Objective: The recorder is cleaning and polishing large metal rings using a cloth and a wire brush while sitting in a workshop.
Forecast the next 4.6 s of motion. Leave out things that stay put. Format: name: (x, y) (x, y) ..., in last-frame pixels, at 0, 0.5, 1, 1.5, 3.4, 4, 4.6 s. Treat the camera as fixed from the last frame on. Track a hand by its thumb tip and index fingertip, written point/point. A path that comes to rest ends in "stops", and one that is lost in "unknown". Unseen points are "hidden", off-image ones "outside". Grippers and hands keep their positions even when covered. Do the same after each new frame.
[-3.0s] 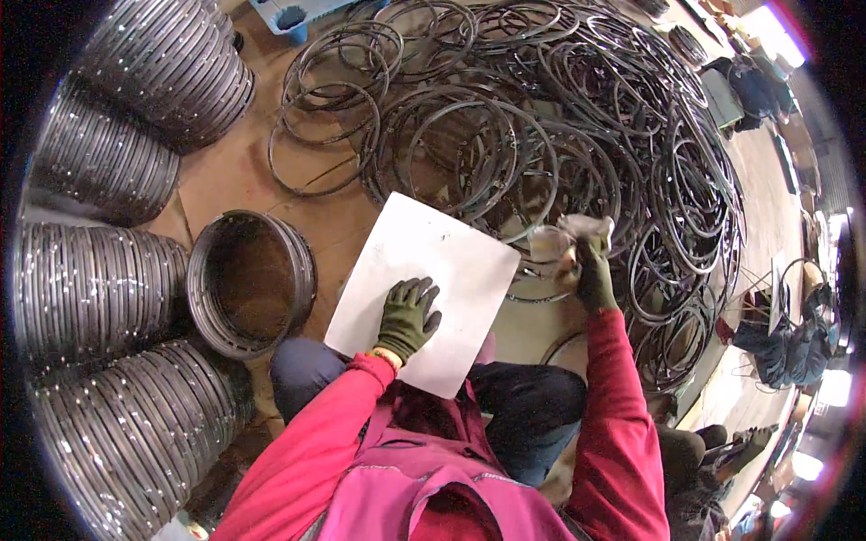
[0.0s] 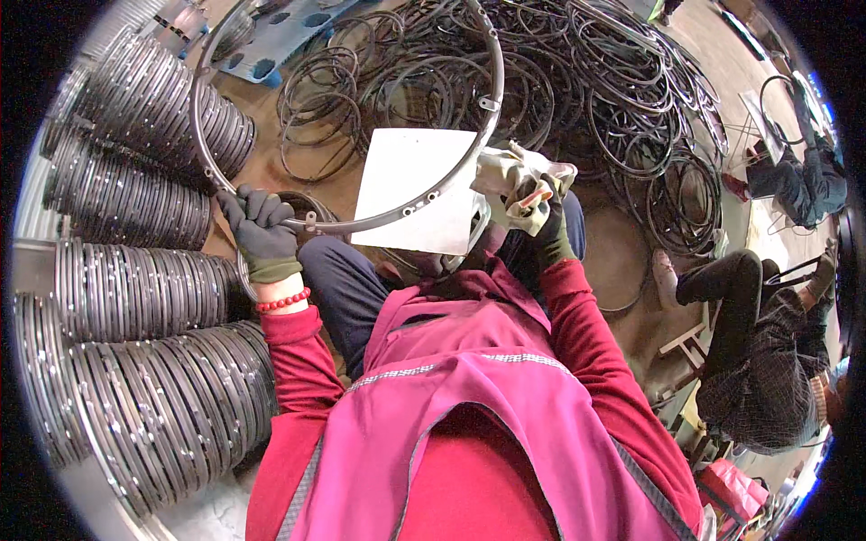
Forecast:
large metal ring: (386, 218) (385, 222) (387, 227) (424, 169) (370, 112) (407, 109) (406, 112)
stained white cloth: (518, 183) (505, 187) (496, 170) (555, 93) (419, 104) (488, 115) (491, 119)
left hand: (218, 195)/(243, 194) (214, 196)/(242, 195) (219, 189)/(253, 189) (338, 202)/(346, 199) (348, 122)/(345, 106) (352, 126)/(352, 113) (344, 133)/(346, 118)
right hand: (548, 183)/(534, 177) (532, 188)/(510, 176) (519, 161)/(496, 157) (569, 84)/(563, 80) (436, 118)/(435, 96) (485, 126)/(485, 95) (494, 127)/(495, 103)

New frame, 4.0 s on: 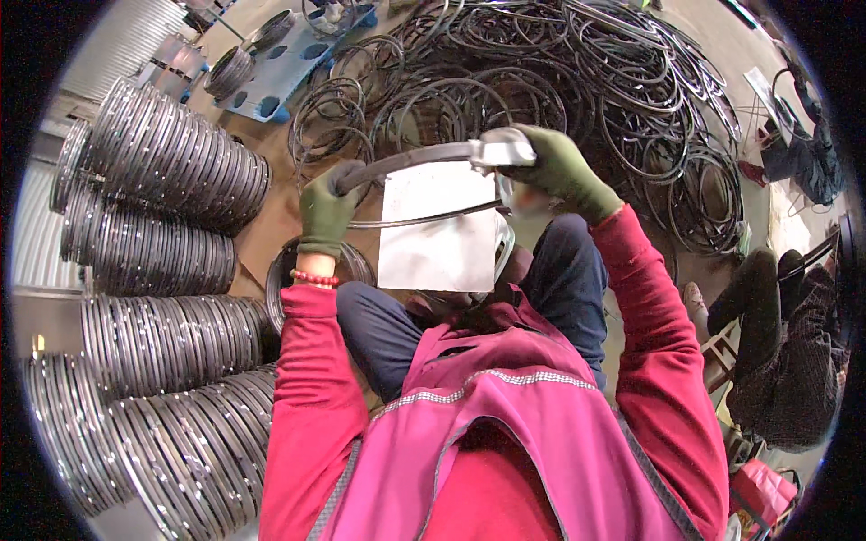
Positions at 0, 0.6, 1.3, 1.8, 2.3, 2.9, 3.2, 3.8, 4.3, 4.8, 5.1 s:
large metal ring: (419, 156) (419, 155) (402, 151) (401, 170) (397, 179) (397, 185) (395, 181) (397, 190) (398, 190) (432, 140) (393, 140)
stained white cloth: (503, 153) (507, 152) (459, 138) (458, 158) (456, 166) (455, 172) (449, 166) (459, 174) (461, 173) (478, 136) (440, 129)
left hand: (366, 178)/(364, 163) (359, 183)/(359, 166) (357, 174)/(356, 159) (356, 190)/(353, 170) (356, 195)/(353, 177) (356, 201)/(351, 181) (350, 203)/(346, 180) (358, 199)/(350, 185) (360, 200)/(352, 187) (408, 149)/(411, 127) (378, 154)/(379, 135)
right hand: (501, 166)/(498, 132) (511, 161)/(509, 134) (480, 151)/(476, 121) (480, 163)/(478, 138) (476, 173)/(478, 145) (479, 177)/(478, 150) (474, 170)/(476, 145) (481, 176)/(479, 150) (482, 178)/(480, 150) (494, 148)/(493, 118) (464, 147)/(463, 118)

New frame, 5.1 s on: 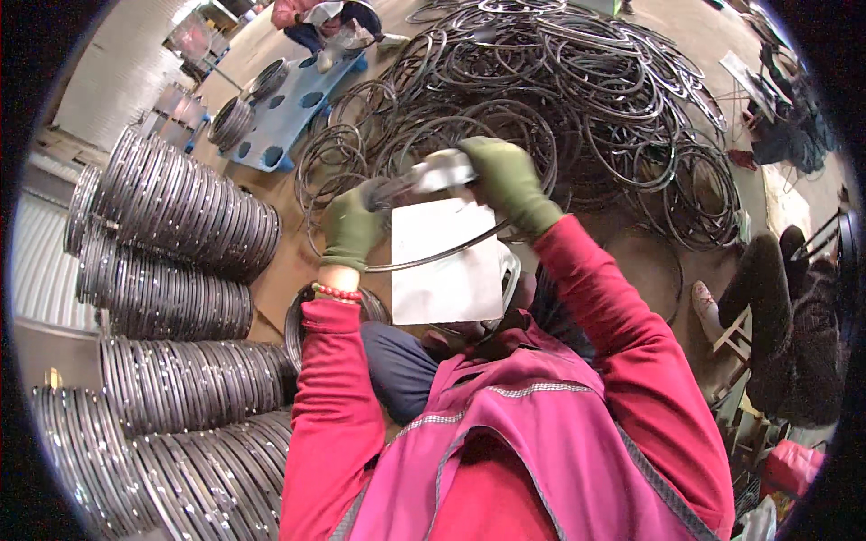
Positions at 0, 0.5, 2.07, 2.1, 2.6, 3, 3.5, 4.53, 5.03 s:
large metal ring: (401, 185) (437, 252) (438, 259) (439, 257) (425, 181) (433, 254) (432, 259) (404, 179) (420, 196)
stained white cloth: (442, 172) (407, 190) (409, 195) (410, 193) (476, 172) (404, 191) (410, 198) (497, 173) (458, 183)
left hand: (387, 199)/(387, 181) (401, 182)/(403, 178) (410, 184)/(411, 174) (408, 184)/(409, 173) (381, 200)/(378, 181) (386, 201)/(385, 182) (382, 211)/(382, 194) (338, 227)/(337, 204) (407, 217)/(391, 170)
right hand: (465, 186)/(462, 159) (429, 179)/(423, 170) (423, 186)/(421, 177) (421, 185)/(420, 177) (483, 192)/(476, 150) (433, 184)/(428, 169) (433, 194)/(428, 178) (485, 186)/(484, 161) (475, 199)/(468, 162)

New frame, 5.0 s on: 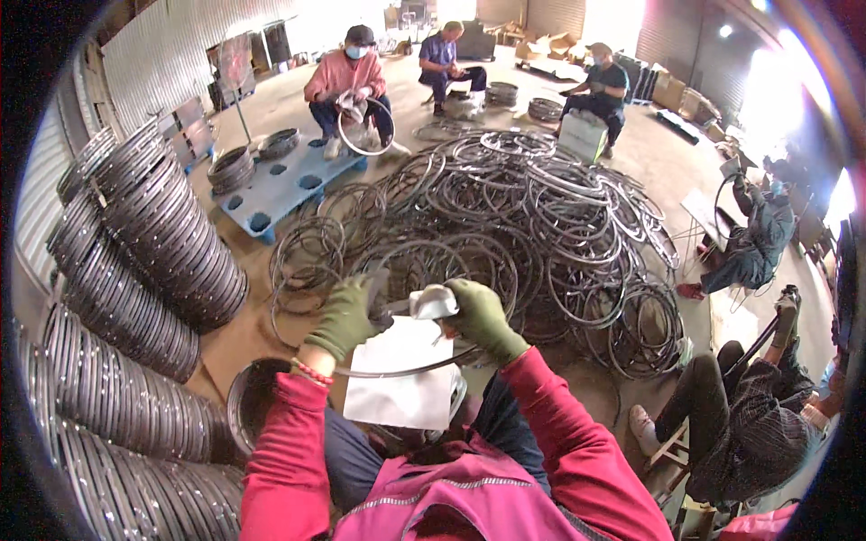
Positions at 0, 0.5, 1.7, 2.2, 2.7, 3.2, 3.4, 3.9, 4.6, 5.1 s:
large metal ring: (399, 307) (406, 304) (378, 312) (400, 369) (408, 303) (391, 302) (405, 363) (389, 298) (384, 364) (383, 300)
stained white cloth: (433, 303) (468, 310) (423, 313) (396, 319) (499, 268) (436, 295) (392, 305) (437, 302) (359, 319) (460, 314)
left hand: (384, 322)/(380, 279) (347, 316)/(353, 300) (345, 327)/(349, 307) (372, 316)/(374, 300) (355, 321)/(359, 303) (362, 322)/(361, 287) (376, 318)/(375, 289) (341, 318)/(342, 299) (352, 319)/(356, 295) (305, 327)/(312, 301)
right hand: (444, 319)/(446, 287) (453, 320)/(454, 294) (429, 330)/(427, 300) (418, 332)/(413, 294) (501, 283)/(500, 260) (439, 314)/(442, 285) (408, 312)/(414, 296) (434, 314)/(436, 286) (395, 311)/(392, 304) (457, 319)/(459, 303)

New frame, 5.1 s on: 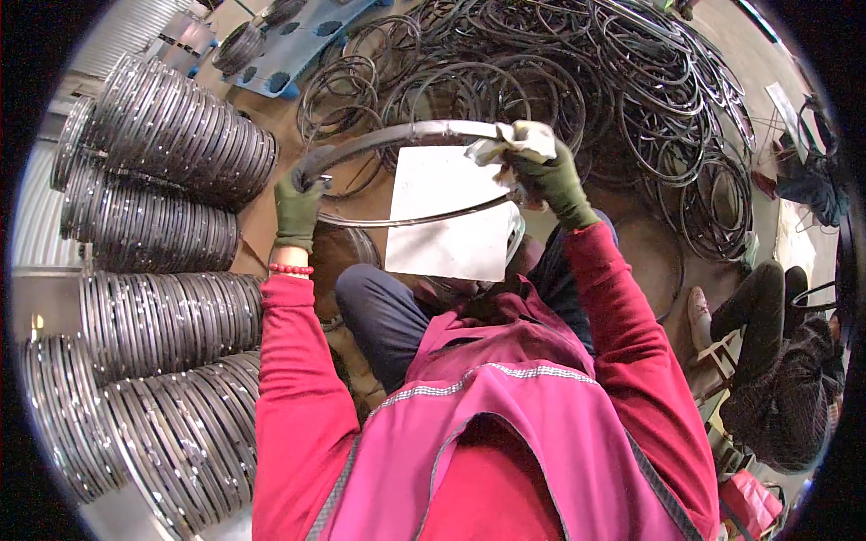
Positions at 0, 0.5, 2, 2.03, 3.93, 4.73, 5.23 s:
large metal ring: (413, 131) (429, 135) (504, 164) (504, 164) (510, 135) (478, 92) (457, 114)
stained white cloth: (517, 145) (494, 115) (568, 177) (567, 177) (634, 155) (610, 283) (610, 283)
steel wool scrubber: hidden hidden hidden hidden hidden (582, 351) (607, 309)
left hand: (319, 181)/(324, 149) (424, 151)/(419, 114) (468, 176)/(472, 145) (468, 176)/(472, 144) (430, 161)/(421, 138) (361, 116)/(357, 97) (370, 143)/(371, 110)
right hand: (512, 151)/(515, 131) (503, 139)/(498, 101) (558, 182)/(564, 154) (558, 182)/(562, 155) (675, 168)/(658, 148) (629, 309)/(633, 310) (538, 347)/(537, 341)

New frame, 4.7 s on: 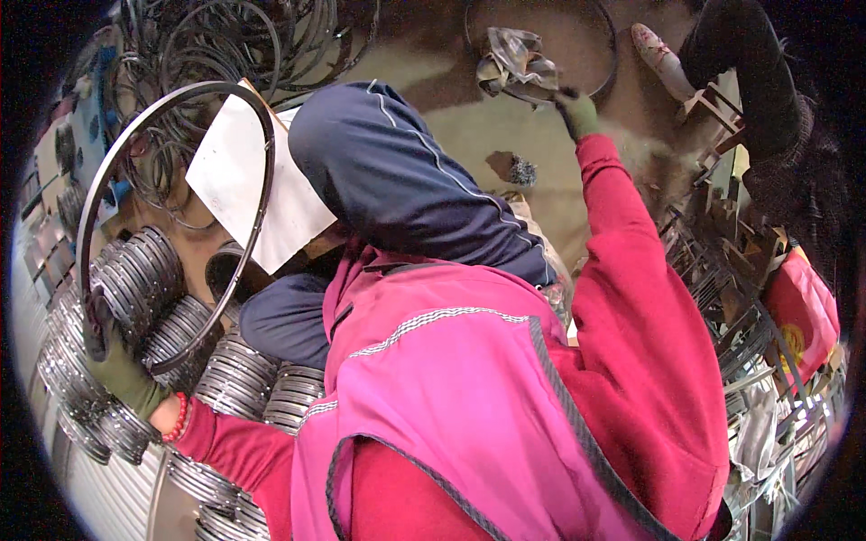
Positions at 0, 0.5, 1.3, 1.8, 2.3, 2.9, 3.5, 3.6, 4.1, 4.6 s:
large metal ring: (135, 124) (128, 199) (123, 209) (183, 247) (186, 315) (155, 327) (156, 336) (155, 343) (166, 334) (167, 331)
steel wool scrubber: (521, 170) (511, 118) outside (111, 250) (141, 412) (124, 466) (139, 452) (149, 466) (138, 461) (127, 458)
left hand: (108, 313)/(95, 299) (126, 335)/(102, 317) (122, 286)/(101, 276) (199, 312)/(168, 288) (215, 347)/(182, 333) (191, 360)/(168, 350) (186, 364)/(165, 351) (187, 366)/(164, 351) (206, 363)/(185, 342) (205, 345)/(186, 335)
right hand: (547, 93)/(555, 88) (483, 175)/(479, 169) (505, 32)/(489, 10) (248, 131)/(199, 67) (201, 254)/(103, 196) (114, 286)/(60, 219) (167, 291)/(81, 237) (177, 309)/(77, 272) (155, 301)/(78, 260) (133, 300)/(75, 283)

